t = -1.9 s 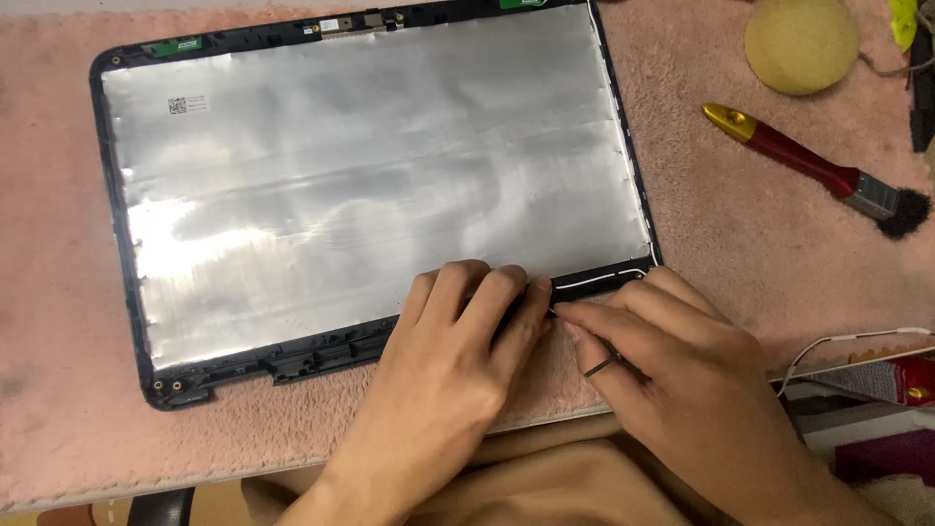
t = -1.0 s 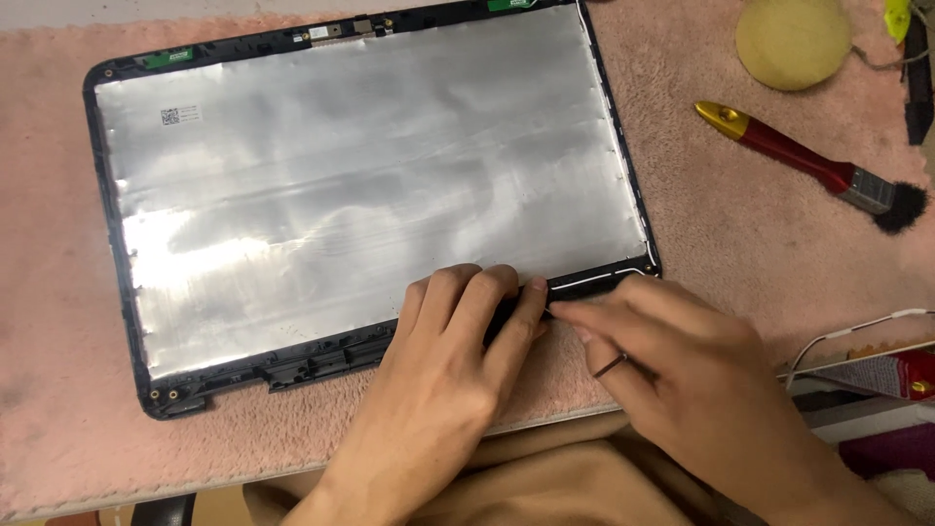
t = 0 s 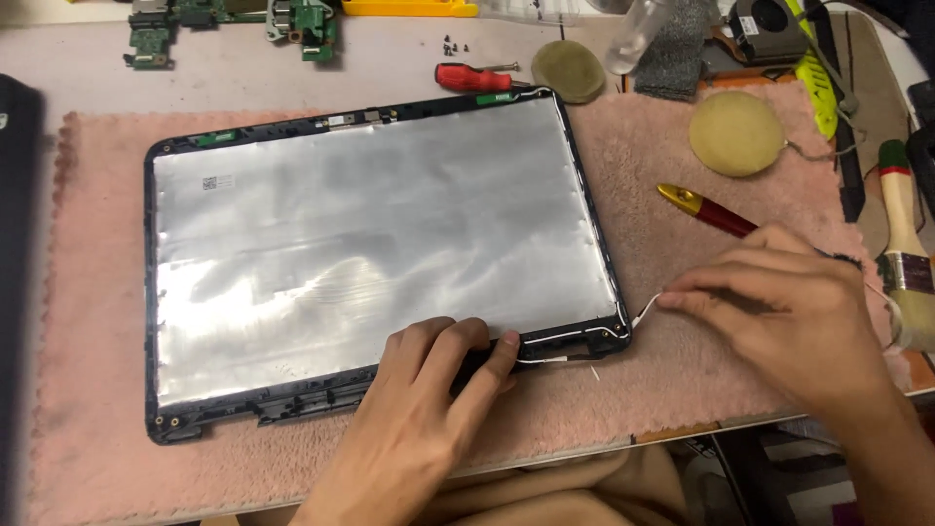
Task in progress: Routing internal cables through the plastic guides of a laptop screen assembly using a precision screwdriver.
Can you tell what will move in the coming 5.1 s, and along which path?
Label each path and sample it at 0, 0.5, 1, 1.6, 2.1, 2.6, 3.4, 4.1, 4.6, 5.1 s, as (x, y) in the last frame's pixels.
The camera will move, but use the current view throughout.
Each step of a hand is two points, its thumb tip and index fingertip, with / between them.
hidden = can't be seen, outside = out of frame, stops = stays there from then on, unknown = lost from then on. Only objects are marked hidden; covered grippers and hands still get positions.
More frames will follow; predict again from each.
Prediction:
thin metal precision screwdriver: (748, 305) (743, 292) (739, 280) (679, 306) (538, 335) (540, 338) (557, 307) (526, 346) stops
white and black antenna cable: (643, 313) (627, 349) (638, 298) (611, 299) (517, 348) (512, 352) (536, 333) (515, 350) stops
left hand: (463, 380)/(507, 335) (460, 371)/(502, 327) (453, 365)/(494, 329) (484, 372)/(490, 326) (486, 362)/(492, 330) (483, 365)/(493, 328) (451, 352)/(486, 348) (495, 346)/(493, 341) (500, 346)/(502, 331) (509, 365)/(508, 335)
right hand: (658, 303)/(665, 291) (670, 359)/(670, 356) (680, 281)/(686, 274) (696, 318)/(638, 260) (562, 344)/(532, 324) (573, 344)/(544, 331) (593, 317)/(557, 290) (560, 369)/(534, 340) stops

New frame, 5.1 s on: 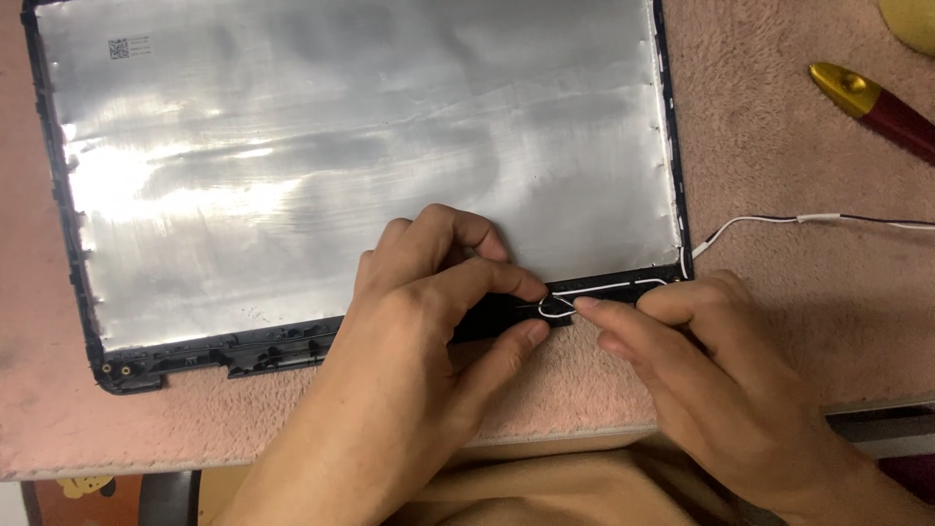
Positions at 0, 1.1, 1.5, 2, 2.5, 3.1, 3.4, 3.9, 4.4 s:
thin metal precision screwdriver: (570, 304) (604, 291) (624, 268) (632, 290) (615, 302) (607, 336) (633, 341) (656, 391) (625, 403)
white and black antenna cable: (555, 314) (559, 320) (564, 317) (575, 313) (574, 315) (590, 309) (595, 310) (602, 317) (572, 311)
left hand: (545, 333)/(548, 292) (529, 335)/(504, 330) (479, 344)/(508, 299) (475, 336)/(498, 326) (476, 339)/(511, 305) (454, 331)/(508, 295) (458, 328)/(506, 288) (471, 329)/(505, 289) (491, 328)/(506, 282)
right hand: (616, 337)/(587, 300) (610, 296)/(593, 296) (597, 319)/(623, 305) (661, 277)/(664, 293) (666, 319)/(623, 293) (636, 347)/(626, 336) (614, 327)/(632, 318) (630, 306)/(630, 319) (582, 306)/(588, 321)

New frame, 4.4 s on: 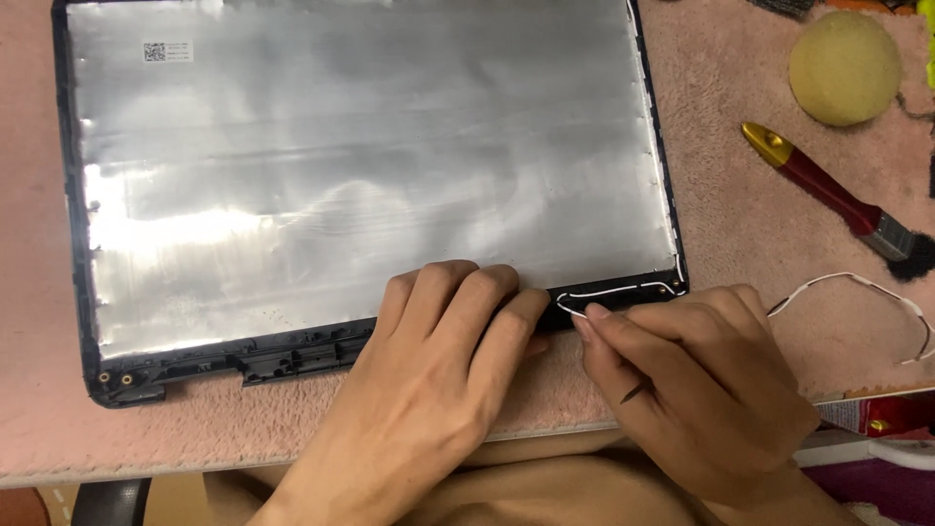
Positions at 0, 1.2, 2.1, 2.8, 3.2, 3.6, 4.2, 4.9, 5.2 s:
thin metal precision screwdriver: (633, 393) (660, 366) hidden hidden hidden (611, 309) (618, 290) stops
white and black antenna cable: (581, 314) (600, 328) (620, 345) (623, 345) (620, 351) (624, 347) (609, 322) (608, 330) (602, 333)
left hand: (520, 328)/(534, 285) (501, 331)/(538, 287) (569, 323)/(562, 317) (570, 338)/(564, 334) (571, 347)/(568, 344) (574, 338)/(570, 331) (564, 297)/(573, 282) (533, 299)/(557, 323) (537, 306)/(554, 274)
right hand: (590, 310)/(598, 322) (601, 325)/(616, 317) (598, 312)/(605, 311) (598, 311)/(606, 304) (594, 317)/(596, 298) (607, 311)/(605, 313) (628, 292)/(583, 282) (616, 285)/(592, 288) (608, 286)/(586, 289)

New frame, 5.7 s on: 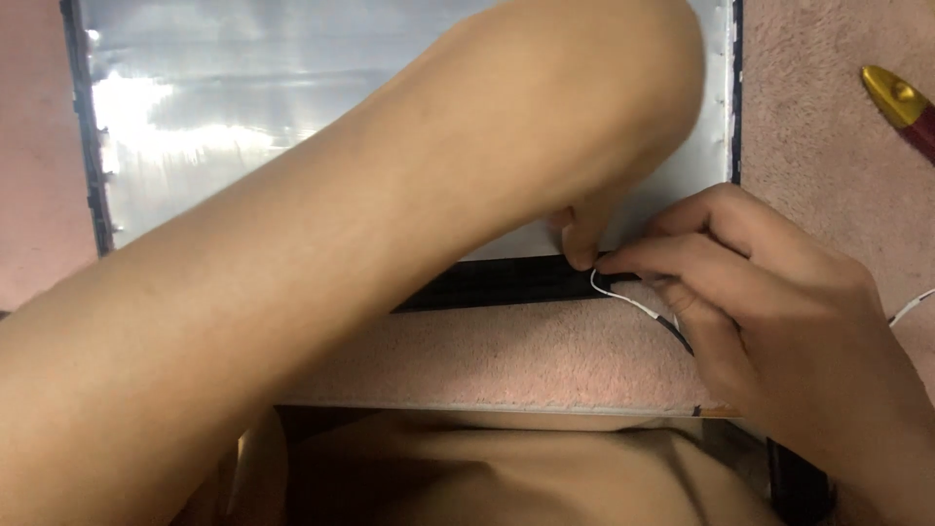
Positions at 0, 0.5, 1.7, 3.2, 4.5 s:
thin metal precision screwdriver: hidden hidden (698, 275) (699, 307) (706, 264)
white and black antenna cable: (637, 305) (641, 306) (649, 310) (659, 308) (656, 297)
left hand: (582, 275)/(529, 230) (577, 283)/(533, 232) (582, 286)/(593, 207) (567, 315)/(564, 341) (603, 307)/(624, 270)
right hand: (662, 267)/(599, 266) (672, 262)/(620, 263) (657, 264)/(672, 272) (706, 280)/(694, 295) (658, 263)/(671, 278)

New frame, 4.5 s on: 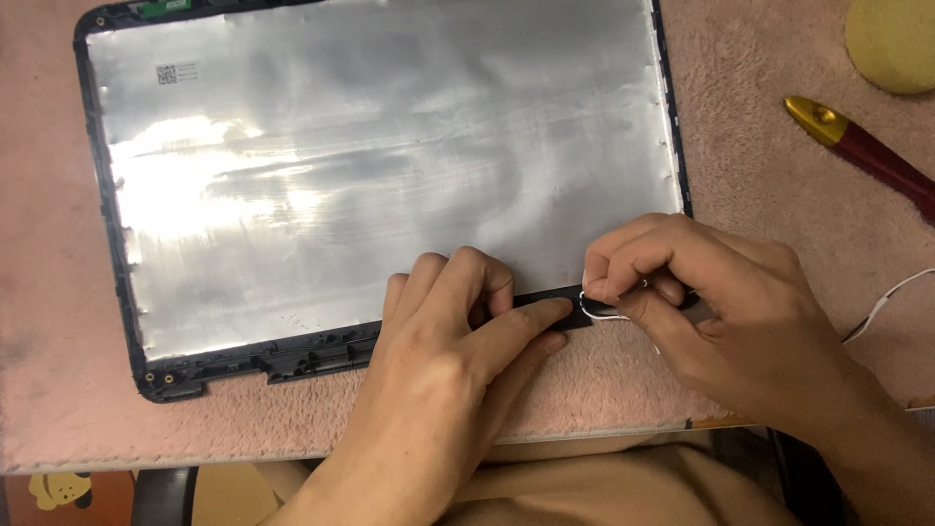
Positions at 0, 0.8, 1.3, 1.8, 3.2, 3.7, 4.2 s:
thin metal precision screwdriver: (643, 283) (631, 269) (661, 257) (728, 342) (717, 325) (699, 404) (686, 444)
white and black antenna cable: (605, 317) (601, 322) (593, 316) (622, 313) (632, 304) (608, 319) (589, 333)
left hand: (559, 331)/(572, 297) (552, 334)/(570, 302) (546, 335)/(553, 291) (546, 334)/(555, 290) (567, 345)/(606, 292) (569, 340)/(593, 290) (567, 343)/(584, 293)
right hand: (605, 287)/(613, 299) (587, 282)/(617, 300) (566, 297)/(603, 302) (610, 349)/(594, 289) (641, 327)/(649, 289) (624, 347)/(621, 304) (622, 365)/(603, 349)

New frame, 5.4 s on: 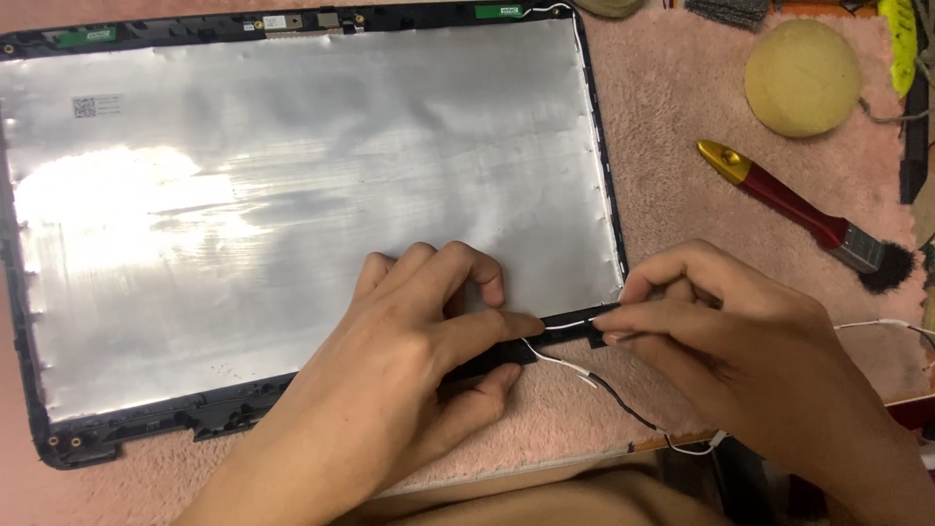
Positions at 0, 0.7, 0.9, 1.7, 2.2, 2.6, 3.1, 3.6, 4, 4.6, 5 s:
thin metal precision screwdriver: (621, 338) (595, 345) (604, 322) (562, 310) (559, 319) (556, 327) (585, 303) (584, 302) (593, 329) (573, 375) (587, 429)
white and black antenna cable: (589, 377) (579, 369) (578, 369) (569, 381) (568, 374) (564, 374) (565, 376) (564, 376) (565, 379) (558, 376) (548, 363)
left hand: (516, 377)/(542, 329) (512, 382)/(517, 331) (515, 384)/(515, 333) (513, 387)/(507, 344) (512, 388)/(506, 346) (511, 386)/(505, 343) (512, 391)/(506, 341) (512, 391)/(504, 335) (514, 391)/(505, 336) (515, 392)/(501, 334) (511, 386)/(518, 337)
right hand: (636, 335)/(607, 328) (600, 366)/(546, 322) (562, 338)/(554, 329) (554, 338)/(552, 350) (556, 325)/(544, 341) (554, 312)/(530, 337) (531, 321)/(531, 328) (550, 326)/(537, 338) (564, 328)/(560, 366) (556, 341)/(559, 378) (583, 380)/(582, 370)

